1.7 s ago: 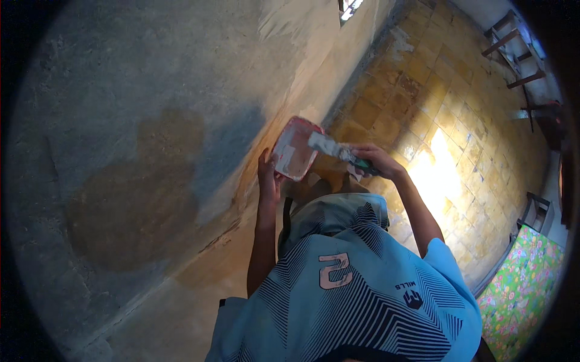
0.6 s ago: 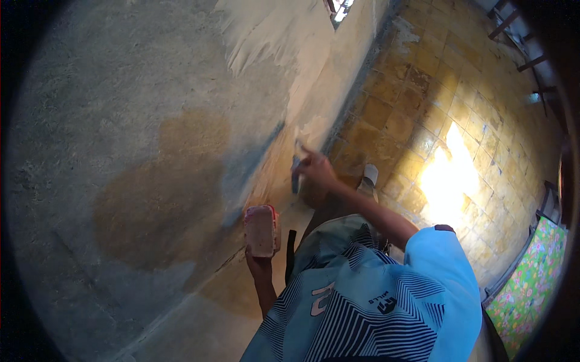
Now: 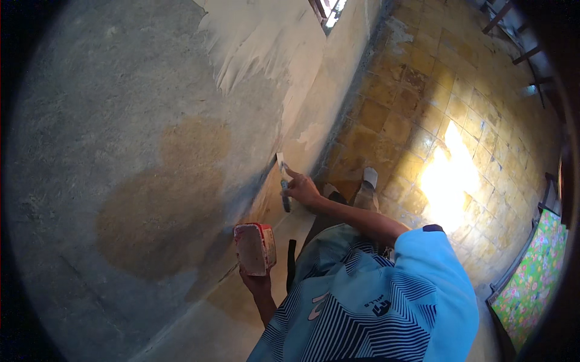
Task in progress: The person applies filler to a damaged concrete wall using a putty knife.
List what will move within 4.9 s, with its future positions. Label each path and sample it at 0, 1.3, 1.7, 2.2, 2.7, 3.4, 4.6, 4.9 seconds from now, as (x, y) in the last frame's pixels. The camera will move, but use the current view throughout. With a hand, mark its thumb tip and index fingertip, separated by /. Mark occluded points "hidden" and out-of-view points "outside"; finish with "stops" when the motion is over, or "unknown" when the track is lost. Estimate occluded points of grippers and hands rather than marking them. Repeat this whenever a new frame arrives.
red plastic filler tub: (255, 249) (257, 253) (256, 255) (253, 259) (258, 258) (256, 263) (251, 270) (253, 267)
green-handled putty knife: (284, 182) (300, 111) (308, 115) (277, 180) (307, 85) (312, 87) (289, 184) (318, 89)
left hand: (240, 267)/(242, 251) (246, 269)/(244, 255) (243, 272)/(245, 256) (241, 278)/(242, 262) (244, 279)/(245, 262) (244, 285)/(243, 267) (241, 290)/(240, 274) (242, 288)/(242, 272)
right hand: (281, 189)/(288, 160) (297, 123)/(305, 103) (303, 123)/(318, 100) (280, 181)/(284, 158) (301, 98)/(313, 77) (306, 99)/(320, 77) (291, 192)/(293, 167) (312, 100)/(324, 77)

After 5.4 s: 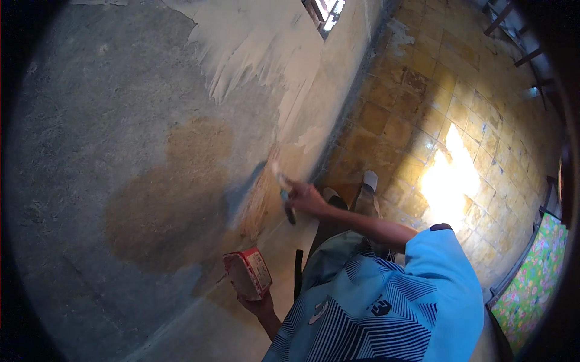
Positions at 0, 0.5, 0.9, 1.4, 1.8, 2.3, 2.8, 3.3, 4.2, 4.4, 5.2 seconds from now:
red plastic filler tub: (247, 273) (253, 272) (255, 273) (305, 184) (317, 170) (317, 164) (307, 178) (273, 232) (267, 236) (263, 242) (261, 247)
green-handled putty knife: (284, 193) (309, 102) (295, 187) (344, 195) (398, 162) (377, 156) (361, 153) (307, 123) (291, 136) (287, 167) (292, 155)
left hand: (238, 294)/(237, 277) (243, 295)/(241, 277) (245, 295)/(243, 277) (282, 205)/(279, 191) (302, 188)/(279, 175) (333, 173)/(285, 162) (293, 189)/(275, 184) (257, 246)/(263, 234) (248, 249)/(254, 239) (248, 254)/(254, 243) (245, 257)/(250, 247)
right hand: (286, 196)/(288, 172) (304, 113)/(312, 95) (298, 194)/(294, 176) (369, 212)/(342, 197) (414, 172)/(398, 155) (349, 181)/(350, 178) (365, 146)/(367, 150) (305, 128)/(313, 115) (289, 146)/(299, 124) (285, 170)/(297, 147) (290, 158)/(303, 136)

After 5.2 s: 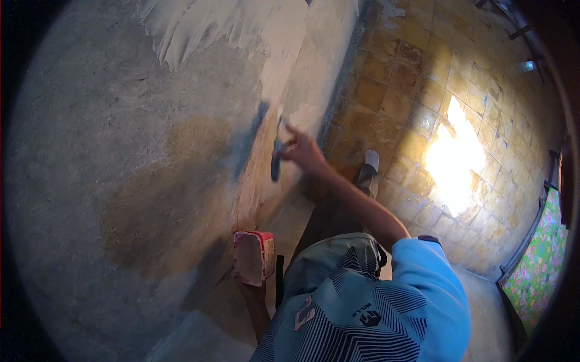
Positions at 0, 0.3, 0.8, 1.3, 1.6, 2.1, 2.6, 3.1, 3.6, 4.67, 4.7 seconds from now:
green-handled putty knife: (277, 146) (284, 84) (293, 83) (285, 123) (296, 76) (304, 68) (303, 103) (283, 175) (272, 72) (262, 150) (269, 133)
left hand: (236, 271)/(242, 258) (248, 272)/(243, 261) (267, 271)/(240, 263) (267, 273)/(244, 262) (261, 269)/(241, 256) (240, 269)/(244, 254) (265, 271)/(245, 260) (265, 272)/(241, 264) (267, 268)/(244, 258) stops
right hand: (275, 150)/(289, 120) (279, 91)/(293, 73) (287, 95)/(303, 72) (283, 129)/(293, 100) (293, 87)/(303, 68) (298, 79)/(311, 60) (302, 113)/(309, 93) (287, 177)/(285, 156) (266, 80)/(281, 62) (258, 156)/(272, 124) (263, 141)/(279, 110)

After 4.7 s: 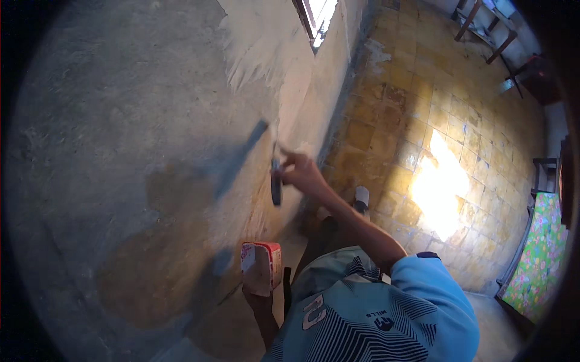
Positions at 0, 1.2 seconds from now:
red plastic filler tub: (261, 267) (317, 180)
green-handled putty knife: (275, 165) (382, 184)
left hand: (266, 280)/(251, 268) (297, 211)/(281, 187)
right hand: (272, 170)/(283, 148) (413, 195)/(383, 171)

